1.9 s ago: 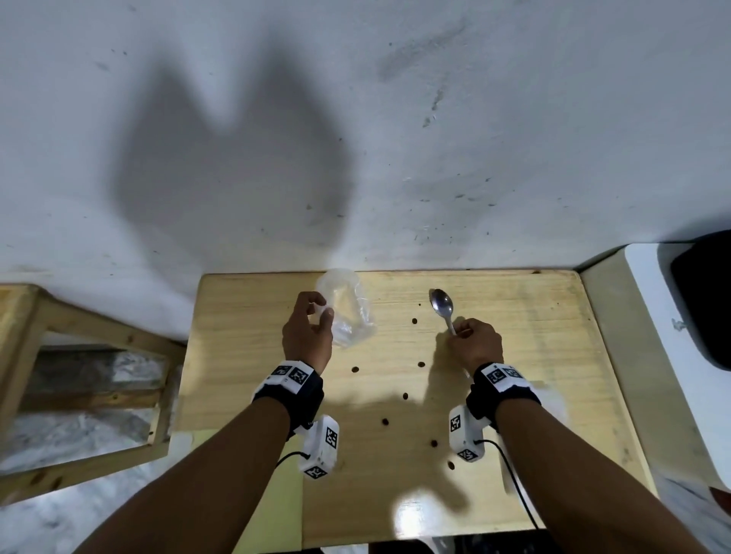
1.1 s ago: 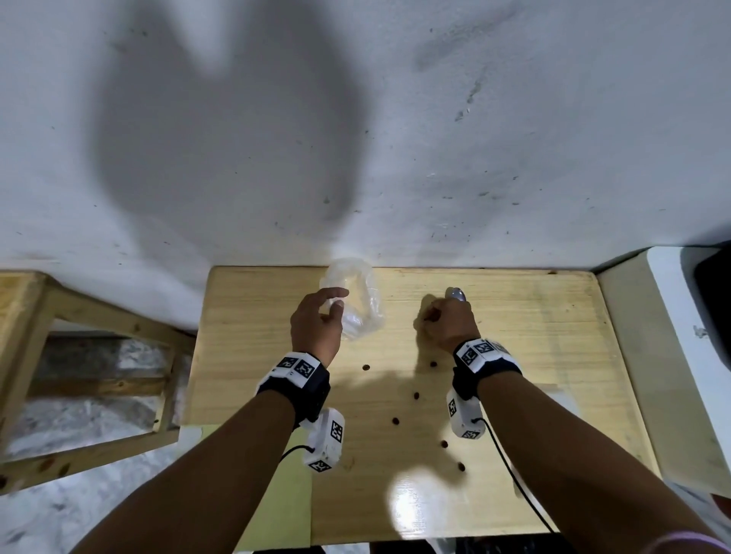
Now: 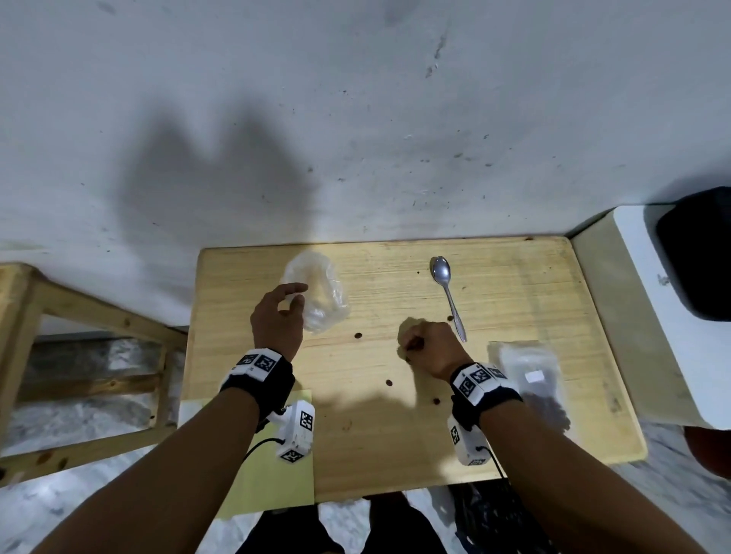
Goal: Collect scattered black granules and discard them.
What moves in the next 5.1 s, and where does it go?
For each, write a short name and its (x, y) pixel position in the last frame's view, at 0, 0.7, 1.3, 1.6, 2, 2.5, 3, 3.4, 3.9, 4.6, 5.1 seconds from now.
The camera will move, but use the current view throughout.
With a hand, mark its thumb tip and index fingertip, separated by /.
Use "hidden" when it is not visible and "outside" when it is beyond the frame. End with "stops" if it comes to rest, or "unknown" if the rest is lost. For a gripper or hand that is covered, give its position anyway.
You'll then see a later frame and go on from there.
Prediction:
clear empty plastic bag: (316, 291) (299, 289) (217, 290) (204, 286) (230, 282) (283, 294) (292, 321) (300, 332) (323, 335) (346, 337) (317, 327)
bunch of black granules: (413, 344) (412, 350) (314, 308) (311, 320) (340, 340) (378, 366) (380, 366) (382, 366) (392, 383) stops
left hand: (298, 295)/(309, 287) (282, 295)/(292, 286) (200, 299)/(208, 289) (187, 294)/(195, 286) (210, 290)/(219, 281) (264, 298)/(274, 290) (271, 328)/(282, 320) (280, 339)/(292, 329) (300, 340)/(312, 330) (325, 342)/(337, 334) (300, 332)/(310, 324)
right hand: (413, 353)/(403, 355) (416, 355)/(405, 357) (306, 325)/(311, 297) (305, 330)/(306, 326) (333, 343)/(332, 333) (376, 379)/(370, 376) (349, 361)/(335, 346) (380, 376)/(373, 375) (420, 385)/(403, 376) (442, 411)/(438, 407) (393, 390)/(394, 379)

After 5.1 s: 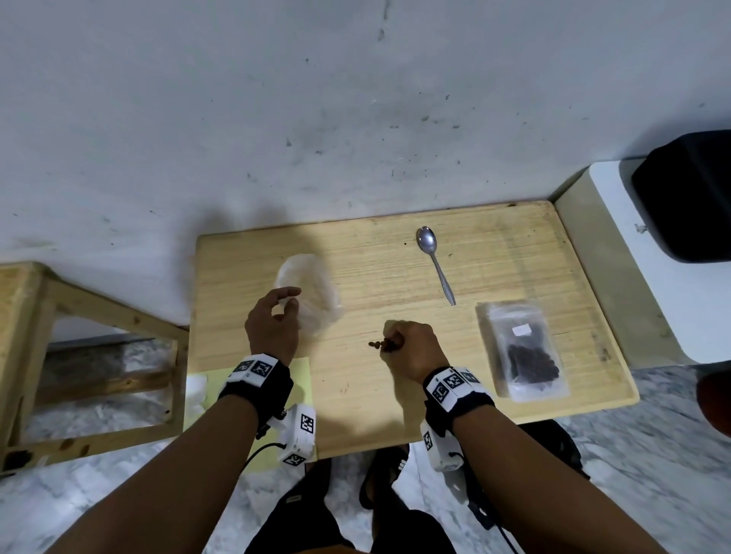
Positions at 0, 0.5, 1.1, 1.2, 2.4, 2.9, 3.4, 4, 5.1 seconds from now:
clear empty plastic bag: (308, 292) (297, 291) (298, 298) (298, 298) (302, 302) (295, 308) (307, 306) (334, 305) (338, 297)
bunch of black granules: (382, 345) (380, 349) (378, 348) (378, 345) (394, 352) (395, 352) (380, 350) stops
left hand: (292, 299)/(301, 289) (280, 298)/(289, 288) (281, 305)/(290, 295) (281, 303)/(290, 294) (284, 309)/(294, 299) (278, 314)/(287, 305) (289, 311)/(299, 303) (317, 309)/(328, 303) (321, 301)/(331, 294)
right hand: (387, 351)/(387, 342) (385, 356)/(377, 354) (378, 345)/(378, 344) (377, 345)/(378, 347) (397, 353)/(396, 354) (397, 356)/(406, 361) (452, 361)/(446, 364) (438, 389)/(444, 388) (449, 363)/(442, 374)

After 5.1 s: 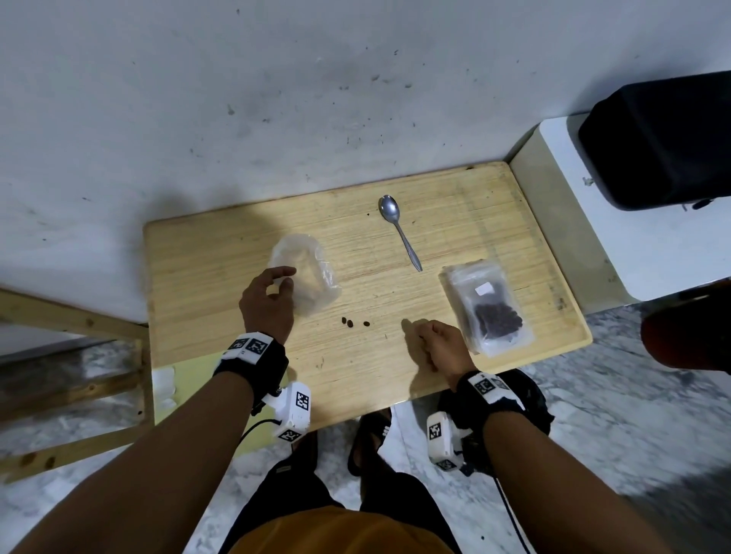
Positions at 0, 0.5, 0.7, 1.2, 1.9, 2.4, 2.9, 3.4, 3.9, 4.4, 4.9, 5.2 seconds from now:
clear empty plastic bag: (304, 273) (287, 275) (282, 277) (277, 270) (273, 269) (274, 264) (274, 267) (271, 267) (328, 282) (516, 385) (570, 413) (554, 406)
bunch of black granules: (353, 323) (353, 323) (353, 323) (353, 323) (352, 324) (381, 326) (363, 320) (366, 318) (410, 333) (558, 428) hidden hidden
left hand: (287, 279)/(295, 270) (271, 283)/(280, 272) (265, 284)/(274, 273) (259, 279)/(268, 269) (255, 277)/(264, 268) (258, 271)/(268, 263) (254, 275)/(264, 267) (254, 276)/(265, 268) (309, 284)/(321, 280) (486, 373)/(502, 377) (556, 406)/(562, 403) (544, 402)/(556, 400)
right hand: (420, 327)/(413, 339) (372, 327)/(385, 332) (360, 330)/(368, 320) (378, 308)/(372, 321) (346, 328)/(351, 320) (379, 319)/(371, 324) (334, 325)/(344, 319) (351, 308)/(346, 322) (384, 324)/(390, 340) (529, 414)/(538, 427) (576, 446)/(584, 455) (557, 434)/(563, 440)

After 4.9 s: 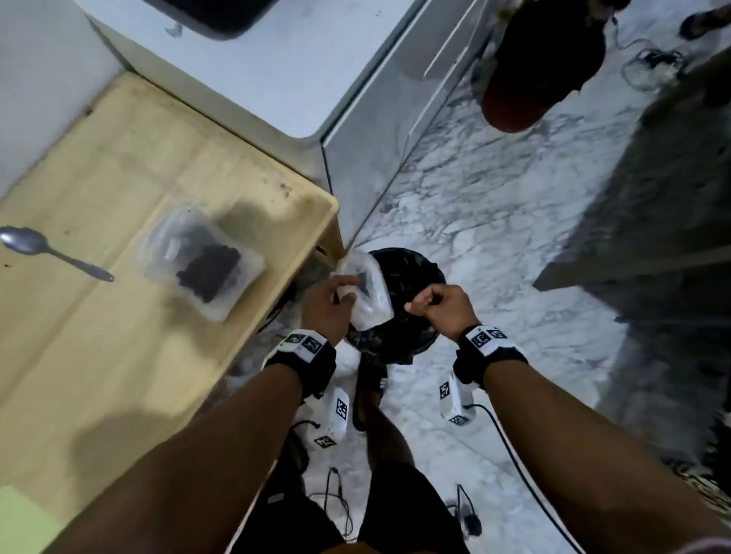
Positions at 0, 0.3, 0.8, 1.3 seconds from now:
clear empty plastic bag: (365, 290) (380, 280) (386, 276) (392, 306)
left hand: (350, 294)/(357, 286) (371, 283)/(378, 274) (383, 279)/(387, 272) (395, 283)/(397, 273)
right hand: (406, 307)/(418, 309) (410, 297)/(417, 298) (407, 289)/(412, 286) (419, 293)/(421, 290)

